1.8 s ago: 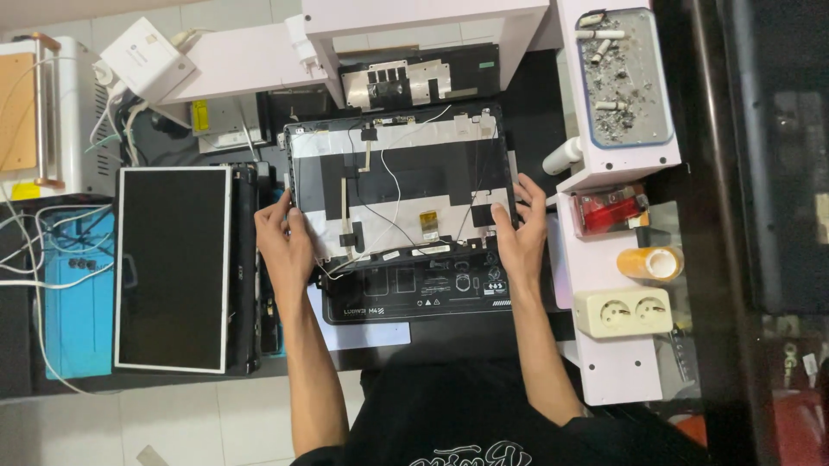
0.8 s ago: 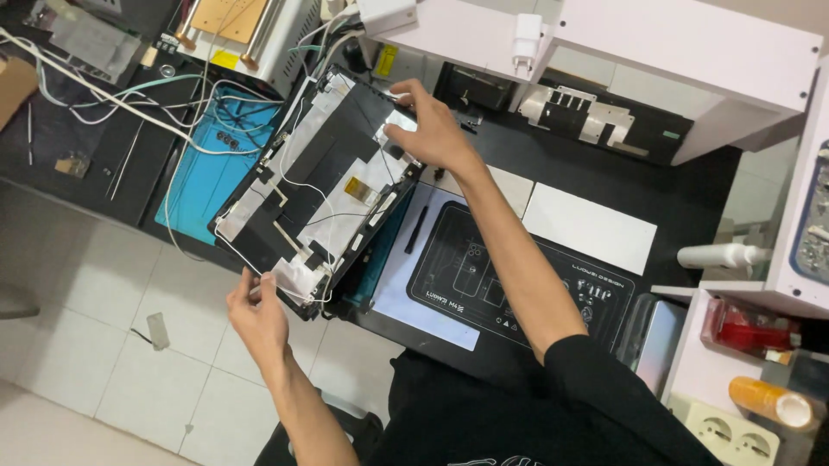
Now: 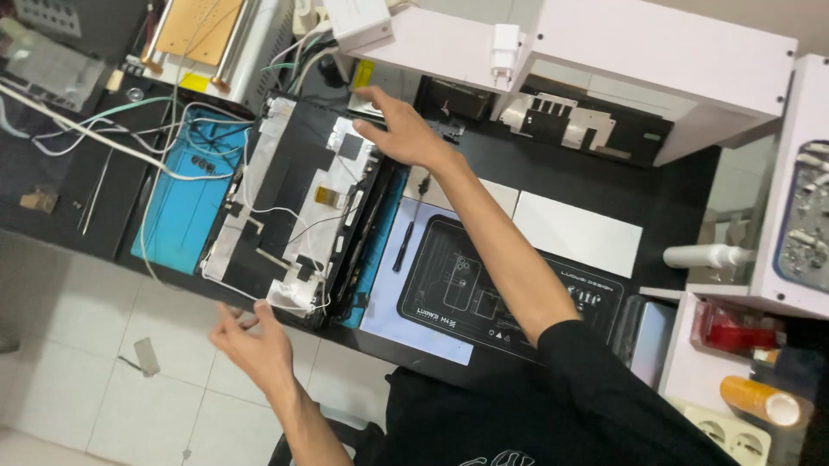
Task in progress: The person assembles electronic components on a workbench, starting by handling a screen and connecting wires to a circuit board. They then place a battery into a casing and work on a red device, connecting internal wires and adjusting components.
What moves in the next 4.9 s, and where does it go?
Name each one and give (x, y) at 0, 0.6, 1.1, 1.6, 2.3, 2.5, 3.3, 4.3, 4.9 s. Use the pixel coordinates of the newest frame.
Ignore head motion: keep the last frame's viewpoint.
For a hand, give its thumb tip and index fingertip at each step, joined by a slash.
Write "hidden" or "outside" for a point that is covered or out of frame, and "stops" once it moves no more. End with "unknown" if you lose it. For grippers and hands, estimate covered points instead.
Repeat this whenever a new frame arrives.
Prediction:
blue-black laptop battery with black cover panel: (583, 126) (583, 126) (600, 141) (600, 136) (605, 138) (608, 137) (595, 157) (586, 170) (570, 204)
left hand: (260, 303)/(222, 301) (570, 178)/(579, 150) (588, 127)/(596, 114) (590, 124)/(602, 91) (592, 133)/(604, 89) (599, 126)/(614, 86) (588, 156)/(598, 136) (579, 197)/(585, 136) (563, 237)/(555, 179)
right hand: (355, 125)/(359, 93) (644, 177)/(683, 156) (658, 186)/(689, 173) (657, 188)/(688, 181) (653, 190)/(680, 179) (652, 191)/(679, 179) (649, 200)/(673, 185) (653, 192)/(669, 185) (624, 186)/(630, 172)

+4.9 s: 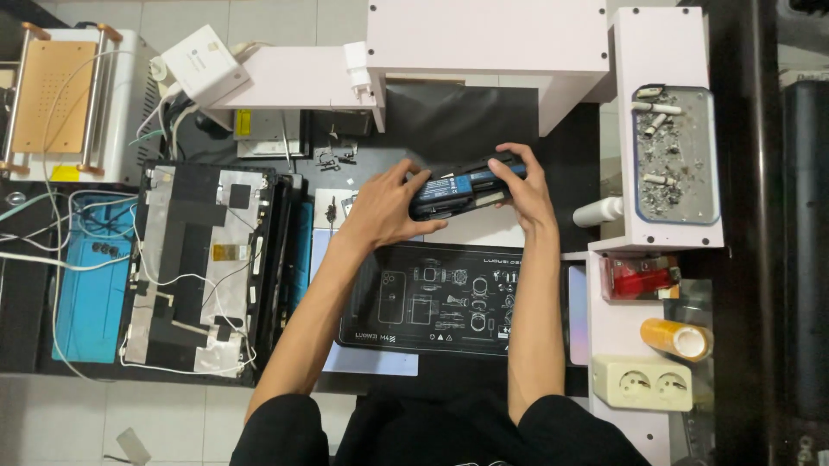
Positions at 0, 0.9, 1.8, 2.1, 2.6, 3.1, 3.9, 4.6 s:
blue-black laptop battery with black cover panel: (451, 192) (422, 208) (347, 218) (255, 238) (229, 272) (228, 275) (224, 258) (224, 258)
left hand: (443, 226)/(425, 173) (334, 217)/(334, 203) (235, 277)/(238, 262) (153, 334)/(145, 318) (148, 366)/(136, 355) (160, 352)/(142, 347) (222, 304)/(246, 320) (440, 271)/(445, 290)
right hand: (492, 163)/(498, 148) (485, 155)/(467, 151) (381, 151)/(364, 143) (248, 154)/(253, 145) (192, 213)/(206, 192) (198, 222)/(198, 197) (317, 196)/(333, 205) (561, 282)/(532, 289)

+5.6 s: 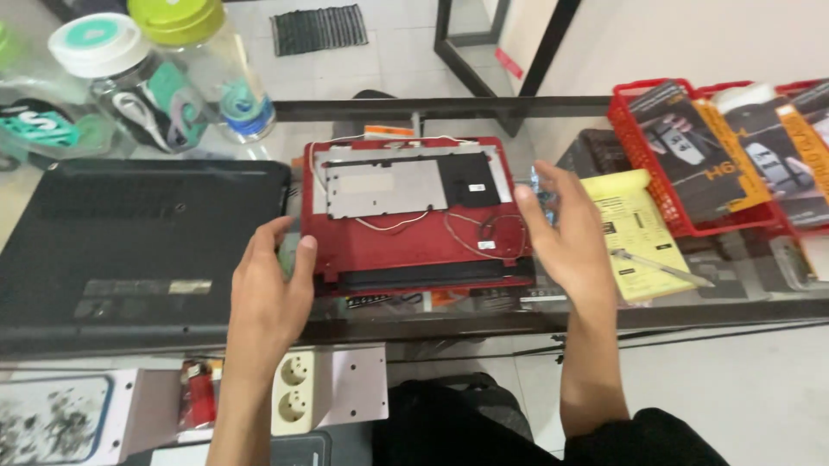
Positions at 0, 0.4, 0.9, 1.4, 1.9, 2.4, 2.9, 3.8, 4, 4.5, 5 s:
red laptop casing with cover plate: (414, 214) (409, 196) (408, 197) (423, 221) (401, 254) (120, 418) outside outside stops
left hand: (305, 237)/(286, 220) (320, 191)/(305, 206) (313, 179)/(309, 206) (317, 203)/(315, 210) (270, 250)/(272, 237) outside outside outside outside outside outside
right hand: (523, 188)/(538, 163) (495, 181)/(525, 156) (503, 172)/(523, 153) (514, 199)/(511, 186) (496, 240)/(492, 208) (205, 353)/(181, 284) outside/(152, 435) (199, 464)/(189, 424) outside/(197, 421) outside/(196, 421) outside/(193, 424)

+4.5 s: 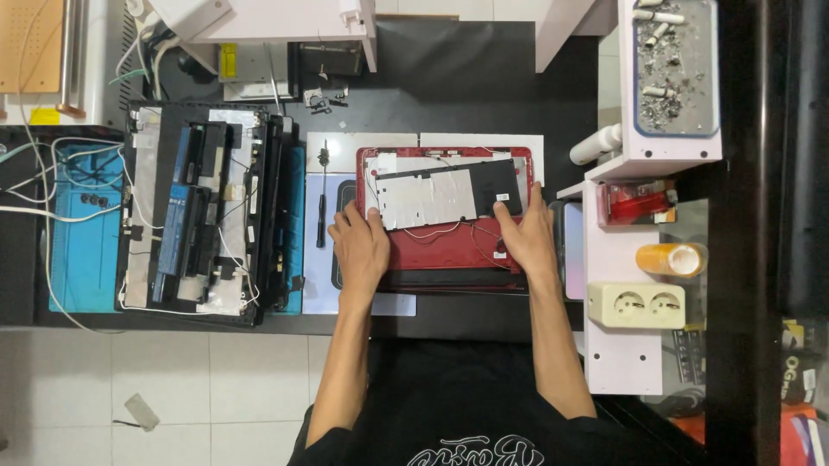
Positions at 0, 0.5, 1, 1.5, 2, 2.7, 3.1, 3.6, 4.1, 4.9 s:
black laptop lid with silver foil and wires: (192, 211) (192, 211) (192, 211) (192, 229) (211, 233) (213, 235) (218, 236) (196, 244) (197, 246) (203, 272)
blue-black laptop battery with black cover panel: (185, 216) (185, 216) (185, 216) (185, 216) (197, 237) (198, 240) (198, 242) (178, 249) (178, 251) (187, 286)
LCD screen stacked on black laptop base: (273, 214) (273, 214) (273, 214) (273, 214) (277, 228) (277, 229) (282, 234) (266, 246) (268, 249) (273, 271)
left hand: (373, 212)/(355, 203) (373, 211)/(356, 203) (223, 250)/(196, 232) (202, 323)/(189, 335) (205, 322)/(195, 334) (198, 329)/(193, 336) (193, 331)/(192, 339) (164, 340)/(167, 347) (175, 343)/(165, 346) (185, 377)/(165, 371)
right hand: (497, 207)/(540, 184) (494, 209)/(539, 184) (292, 160)/(300, 125) (191, 132)/(206, 93) (189, 148)/(241, 129) (188, 150)/(228, 129) (190, 154)/(226, 137) (179, 150)/(225, 142) (187, 152)/(231, 129) (199, 189)/(206, 148)

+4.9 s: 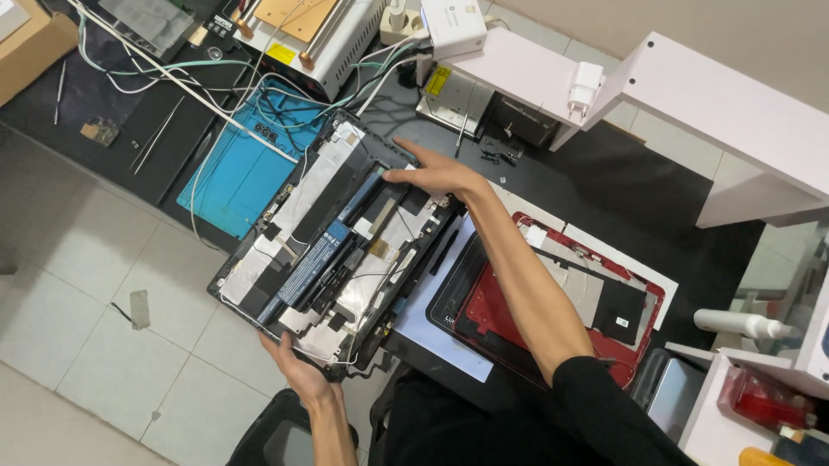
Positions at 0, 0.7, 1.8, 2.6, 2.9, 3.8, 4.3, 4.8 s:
black laptop lid with silver foil and wires: (330, 242) (299, 287) (297, 320) (354, 256) (365, 251) (373, 201) (519, 232) (691, 309)
blue-black laptop battery with black cover panel: (324, 252) (288, 302) (289, 334) (333, 279) (352, 257) (366, 203) (504, 223) (677, 293)
LCD screen stacked on black laptop base: (399, 282) (371, 327) (366, 358) (401, 319) (408, 313) (395, 284) (494, 316) (594, 378)
left hand: (284, 336)/(262, 316) (248, 389)/(232, 366) (245, 419)/(223, 397) (275, 332)/(257, 310) (268, 308)/(251, 280) (262, 249)/(246, 210) (396, 218)/(393, 173) (569, 239)/(583, 186)
right hand: (387, 180)/(398, 143) (353, 228)/(360, 179) (359, 270)/(365, 219) (433, 210)/(442, 182) (444, 203)/(452, 179) (476, 167)/(485, 140) (648, 237)/(656, 207) outside

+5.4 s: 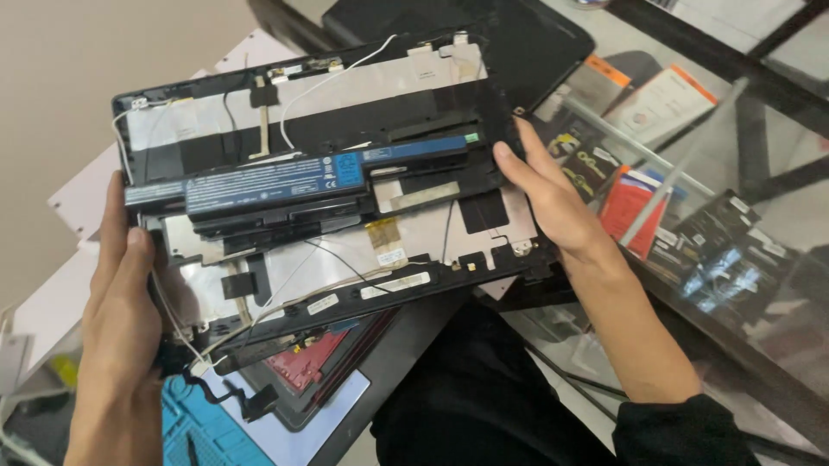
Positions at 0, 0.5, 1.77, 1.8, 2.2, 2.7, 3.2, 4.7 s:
black laptop lid with silver foil and wires: (324, 201) (662, 113) (723, 102) (722, 102) (726, 104) (664, 107) hidden hidden
blue-black laptop battery with black cover panel: (298, 188) (659, 100) (724, 82) (723, 81) (729, 81) (676, 86) hidden hidden
LCD screen stacked on black laptop base: (350, 324) (601, 246) (652, 214) (651, 214) (653, 215) (618, 199) hidden hidden
left hand: (136, 235)/(124, 180) (506, 54)/(510, 9) (592, 27)/(573, 49) (590, 29)/(571, 50) (593, 34)/(574, 53) (431, 92)/(418, 124) (202, 407)/(226, 414) outside
right hand: (499, 150)/(486, 117) outside outside outside outside (751, 195)/(720, 197) (251, 367)/(280, 367) outside

